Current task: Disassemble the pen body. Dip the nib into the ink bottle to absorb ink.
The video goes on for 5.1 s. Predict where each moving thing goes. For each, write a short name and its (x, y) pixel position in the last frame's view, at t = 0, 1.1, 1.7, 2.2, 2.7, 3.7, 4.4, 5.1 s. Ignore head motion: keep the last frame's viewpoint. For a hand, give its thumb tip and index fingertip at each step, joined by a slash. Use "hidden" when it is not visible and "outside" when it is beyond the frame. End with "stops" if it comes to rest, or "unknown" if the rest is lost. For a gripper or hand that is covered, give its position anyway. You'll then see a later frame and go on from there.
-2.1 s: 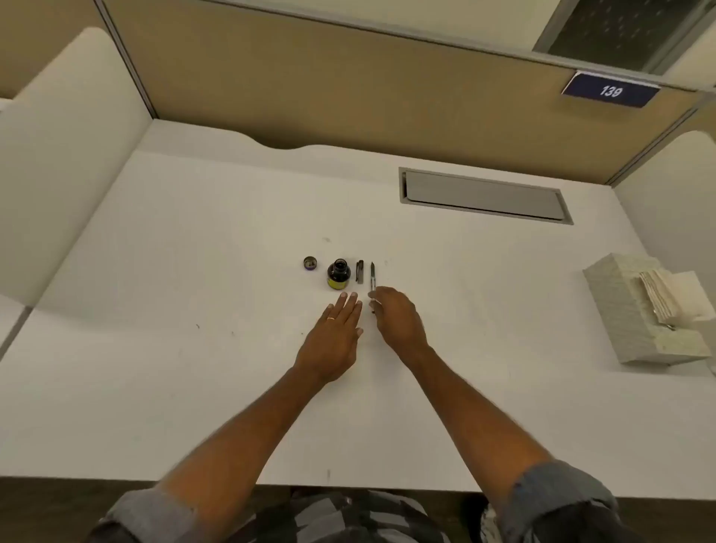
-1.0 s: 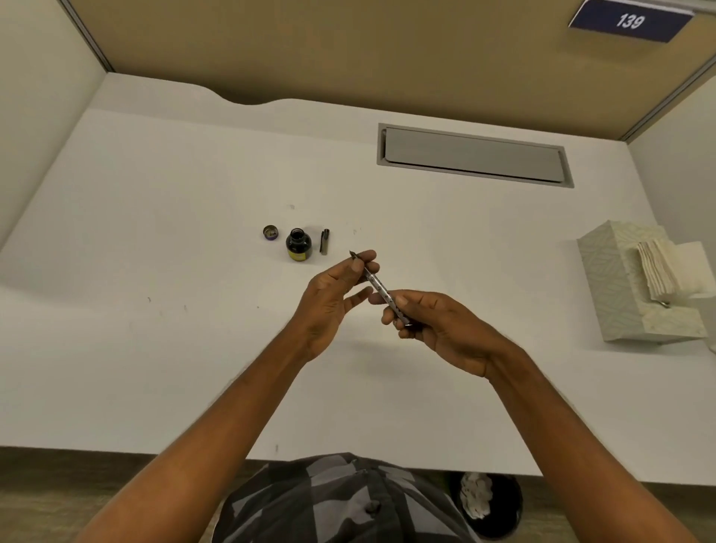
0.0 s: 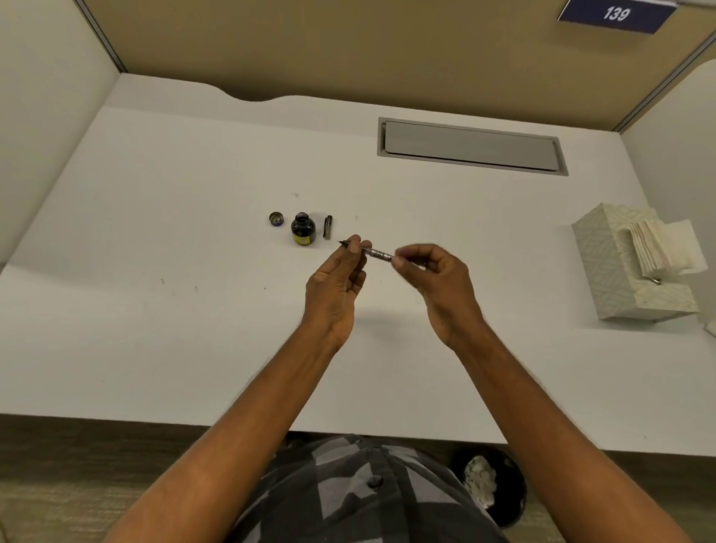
fountain pen nib section with red-tipped converter: (368, 251) (339, 239) (324, 249) (325, 234) (322, 208) (297, 205) stops
silver pen barrel: (392, 259) (427, 256) (358, 239) (348, 223) stops
left hand: (359, 247)/(362, 240) (320, 235)/(323, 232) (310, 240)/(311, 240) (313, 226)/(316, 228) (306, 229)/(299, 214) (299, 211)/(296, 212) (299, 213)/(297, 210) (302, 211)/(300, 205)
right hand: (401, 253)/(401, 249) (429, 261)/(421, 252) (358, 248)/(359, 239) (344, 240)/(345, 237) (334, 209)/(337, 211) (296, 186)/(306, 189) (300, 191)/(303, 190) (290, 179)/(323, 191)

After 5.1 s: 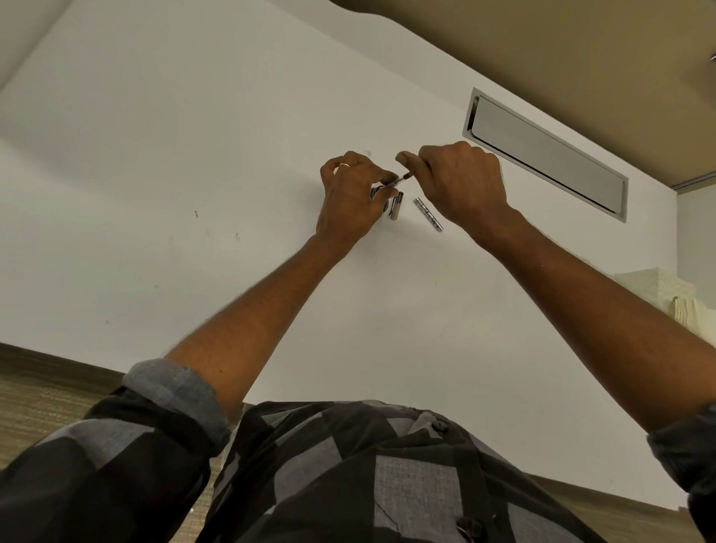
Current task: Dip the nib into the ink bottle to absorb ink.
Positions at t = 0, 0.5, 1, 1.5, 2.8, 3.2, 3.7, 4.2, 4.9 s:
right hand: (407, 152)/(436, 178) (405, 166)/(418, 169) (400, 165)/(423, 175) (403, 168)/(425, 175) (413, 163)/(430, 173) (411, 168)/(424, 173) (402, 175)/(414, 174) (399, 185)/(397, 170) (406, 178)/(399, 176)

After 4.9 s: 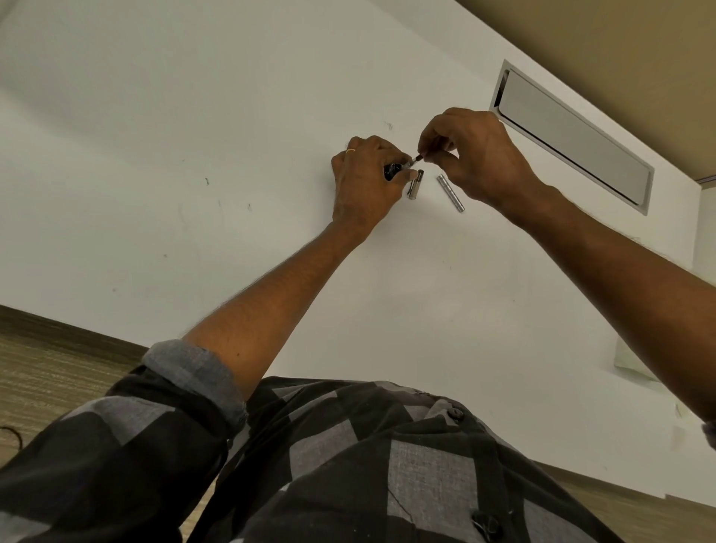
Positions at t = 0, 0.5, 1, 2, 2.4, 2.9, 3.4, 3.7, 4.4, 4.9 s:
left hand: (413, 173)/(403, 163) (410, 166)/(402, 158) (409, 166)/(401, 162) (407, 164)/(400, 160) (405, 165)/(401, 162) (406, 166)/(402, 163) (410, 168)/(408, 162) (411, 168)/(408, 162) (419, 172)/(406, 157) (395, 190)/(375, 146)
right hand: (433, 155)/(426, 152) (420, 156)/(422, 145) (421, 142)/(428, 143) (420, 138)/(435, 145) (420, 144)/(435, 143) (420, 139)/(447, 148) (421, 134)/(461, 152) (429, 137)/(446, 140) (432, 137)/(453, 139) (439, 141)/(455, 149)

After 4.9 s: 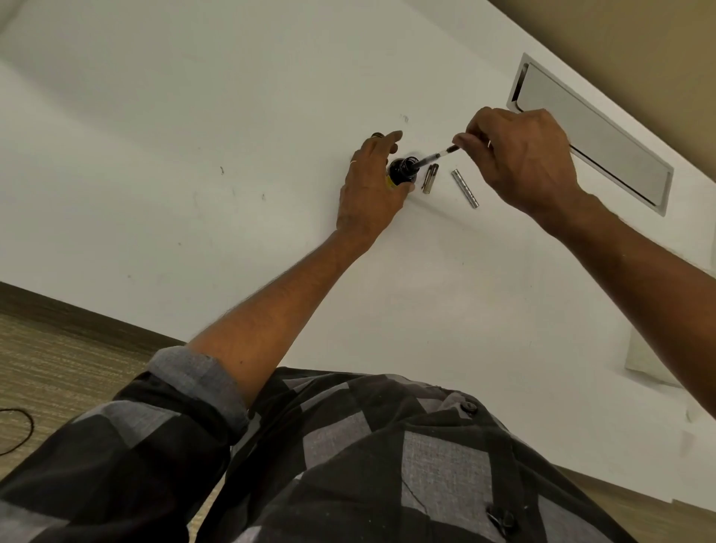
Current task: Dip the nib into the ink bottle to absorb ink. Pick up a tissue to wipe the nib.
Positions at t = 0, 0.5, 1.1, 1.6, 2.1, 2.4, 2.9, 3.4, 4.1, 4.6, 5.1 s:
fountain pen nib section with red-tipped converter: (439, 154) (459, 163) (476, 218) (557, 284) (671, 361) (684, 374) (687, 365) (685, 357) (689, 346) (696, 351) (690, 351)
white tissue: hidden hidden hidden hidden hidden outside outside outside outside outside (691, 341)
left hand: (411, 183)/(392, 137) (403, 188)/(381, 153) (473, 209)/(470, 211) (577, 276)/(560, 271) (699, 363)/(680, 357) (714, 378)/(689, 367) (713, 367)/(695, 358) (703, 359)/(701, 354) (704, 349)/(691, 343) outside/(699, 348) (702, 355)/(691, 346)
right hand: (460, 132)/(475, 142) (495, 153)/(493, 176) (501, 236)/(479, 254) (587, 339)/(530, 332) outside outside outside outside outside outside outside/(708, 332)

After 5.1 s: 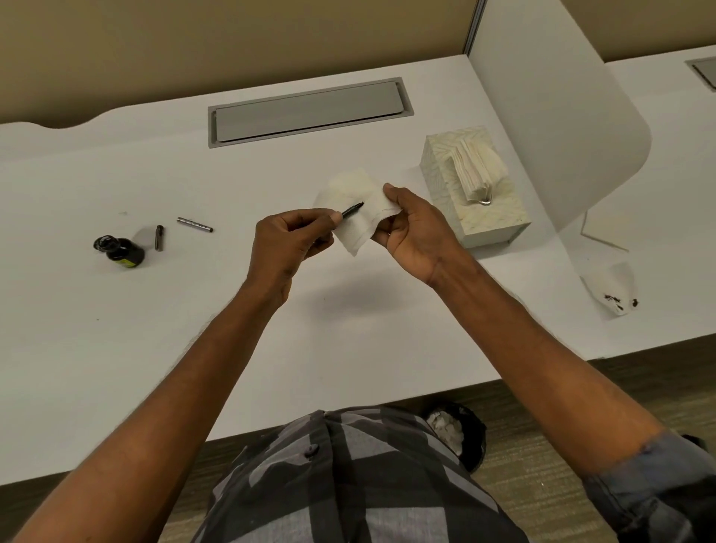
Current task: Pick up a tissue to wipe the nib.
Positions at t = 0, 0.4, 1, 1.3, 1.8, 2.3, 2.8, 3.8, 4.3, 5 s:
fountain pen nib section with red-tipped converter: (329, 222) (317, 218) (303, 215) (297, 222) (296, 210) (296, 230) (305, 221) (167, 212) (160, 224) (180, 226)
white tissue: (358, 208) (361, 208) (354, 212) (334, 206) (329, 191) (340, 196) (343, 198) (207, 241) (205, 249) (272, 232)
left hand: (335, 217)/(332, 216) (325, 220)/(320, 212) (306, 219)/(304, 209) (301, 225)/(298, 217) (300, 212)/(300, 207) (308, 212)/(314, 212) (307, 210)/(308, 214) (173, 221)/(164, 201) (169, 233)/(173, 223) (186, 228)/(191, 224)
right hand: (381, 193)/(367, 191) (389, 198)/(370, 194) (381, 201)/(366, 200) (364, 199)/(341, 196) (348, 211)/(338, 180) (348, 183)/(338, 171) (347, 200)/(338, 185) (210, 238)/(222, 219) (205, 242)/(223, 229) (272, 235)/(276, 218)

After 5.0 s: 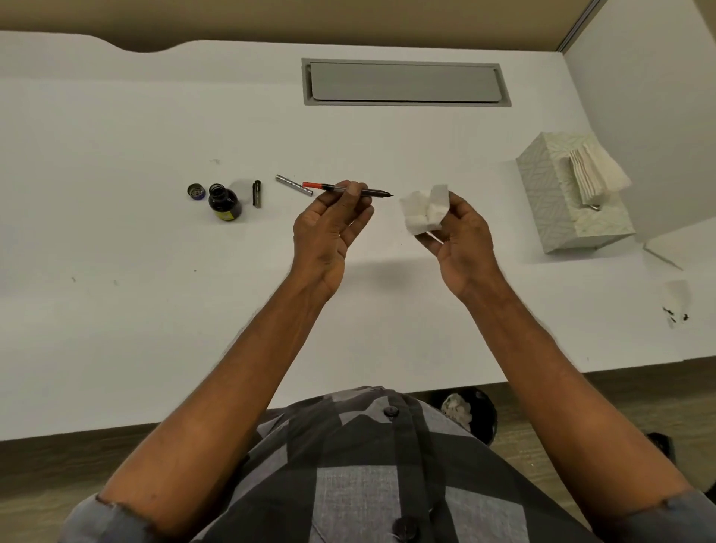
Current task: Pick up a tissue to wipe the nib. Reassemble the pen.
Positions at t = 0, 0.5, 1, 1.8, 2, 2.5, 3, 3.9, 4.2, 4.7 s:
fountain pen nib section with red-tipped converter: (348, 190) (378, 207) (368, 203) (348, 210) (366, 218) (379, 225) (374, 210) (305, 203) (298, 206) (296, 202)
silver pen barrel: (294, 185) (294, 185) (294, 185) (294, 185) (294, 185) (294, 185) (294, 185) (294, 185) (295, 185) (330, 188)
white tissue: (424, 209) (417, 222) (386, 231) (347, 251) (356, 261) (357, 261) (361, 256) (297, 231) (290, 233) (287, 230)
left hand: (357, 194)/(357, 190) (389, 207)/(380, 205) (373, 199)/(375, 201) (358, 208)/(349, 213) (369, 219)/(370, 221) (376, 221)/(379, 228) (369, 224)/(365, 221) (296, 200)/(291, 197) (287, 205)/(284, 203) (285, 200)/(284, 201)
right hand: (427, 213)/(428, 196) (426, 223)/(434, 205) (393, 236)/(401, 228) (404, 225)/(393, 224) (389, 203)/(382, 202) (387, 206)/(377, 196) (392, 208)/(393, 200) (326, 187)/(328, 181) (303, 200)/(304, 183) (347, 198)/(344, 189)

